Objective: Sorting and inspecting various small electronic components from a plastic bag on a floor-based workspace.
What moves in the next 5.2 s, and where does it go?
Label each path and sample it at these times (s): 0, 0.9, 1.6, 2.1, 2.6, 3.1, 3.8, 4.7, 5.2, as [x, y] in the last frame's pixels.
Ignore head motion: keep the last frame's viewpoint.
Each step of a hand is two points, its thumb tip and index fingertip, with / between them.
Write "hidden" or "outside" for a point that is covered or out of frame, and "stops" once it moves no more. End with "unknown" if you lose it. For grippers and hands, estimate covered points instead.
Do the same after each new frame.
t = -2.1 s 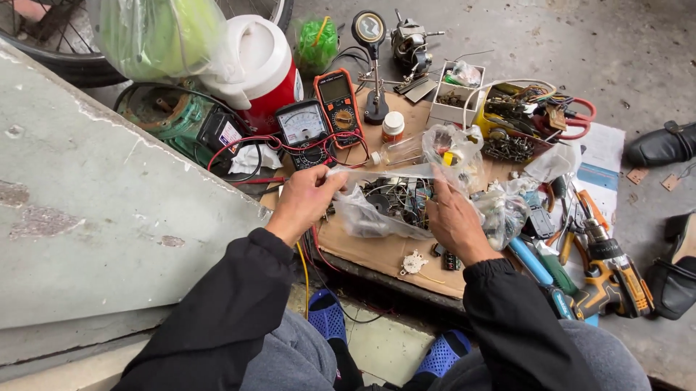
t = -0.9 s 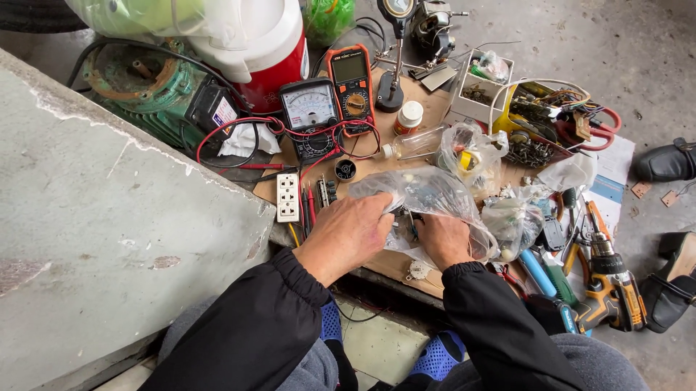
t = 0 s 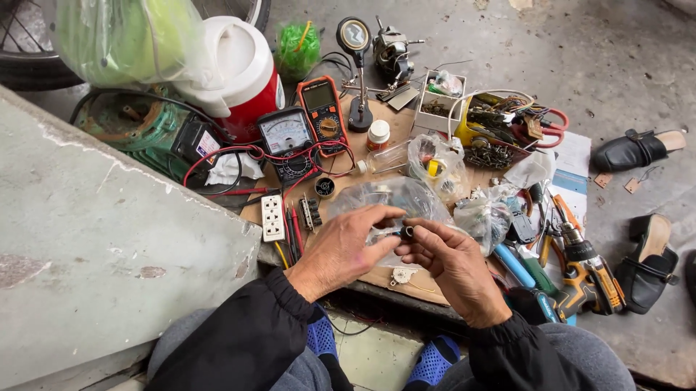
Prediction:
clear plastic bag of wires and components: [389, 204] [405, 208] [403, 209] [406, 203] [401, 204] [400, 202] [338, 164] [357, 183] [357, 183]
left hand: [397, 237]/[400, 212] [366, 191]/[370, 153] [359, 204]/[364, 150] [357, 216]/[367, 155] [357, 223]/[370, 158] [354, 214]/[362, 149] [281, 151]/[239, 102] [383, 268]/[381, 246] [387, 282]/[381, 268]
right hand: [422, 231]/[409, 222] [443, 220]/[453, 178] [420, 205]/[426, 182] [437, 184]/[442, 179] [427, 192]/[430, 168] [439, 200]/[449, 168] [396, 178]/[398, 124] [418, 286]/[422, 278] [420, 273]/[419, 275]

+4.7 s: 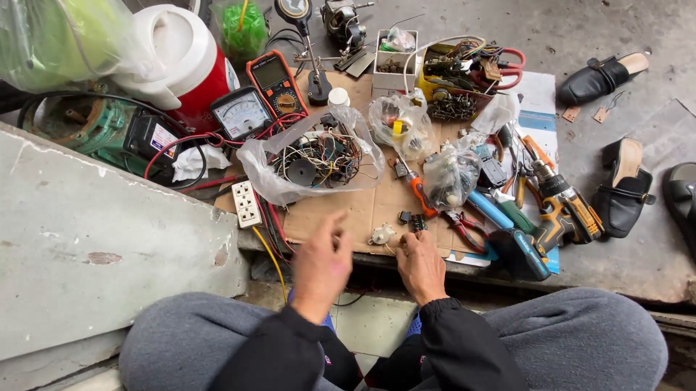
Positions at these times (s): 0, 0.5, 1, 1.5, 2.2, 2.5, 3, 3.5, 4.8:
left hand: [349, 234]/[346, 214] [370, 254]/[364, 244] [373, 236]/[370, 238] [375, 237]/[373, 239] [374, 227]/[364, 218] [336, 212]/[366, 214] [338, 208]/[372, 208] [362, 216]/[360, 226] [365, 182]/[399, 168]
right hand: [399, 252]/[403, 244] [397, 238]/[398, 242] [382, 251]/[378, 248] [390, 250]/[385, 252] [399, 245]/[402, 232] [448, 218]/[416, 221] [443, 216]/[405, 213] [427, 221]/[401, 217] [487, 144]/[492, 138]

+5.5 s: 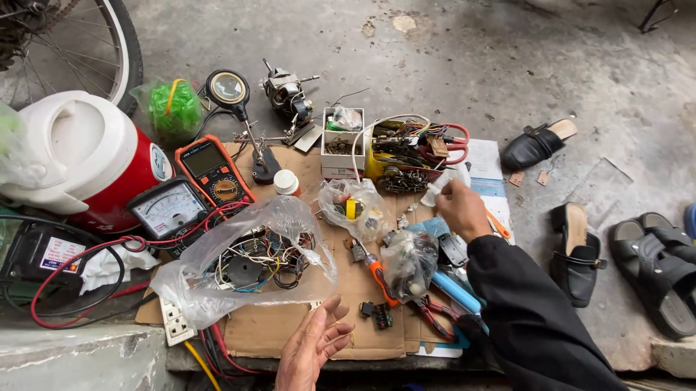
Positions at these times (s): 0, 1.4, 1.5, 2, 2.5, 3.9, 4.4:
scrap of white tissue: [434, 192] [356, 340] [350, 358] [335, 378] hidden hidden [366, 330]
thin yellowish wire: hidden hidden hidden [339, 363] [342, 365] [334, 379] [344, 377]
left hand: [318, 317]/[336, 303] [354, 355]/[354, 349] [350, 371]/[348, 363] outside/[350, 383] [321, 390]/[326, 377] [297, 382]/[356, 371] [315, 362]/[323, 354]
right hand: [440, 199]/[443, 201] [414, 364]/[357, 358] outside/[353, 369] [346, 387]/[333, 367] outside/[331, 382] outside/[335, 380] [394, 320]/[403, 280]

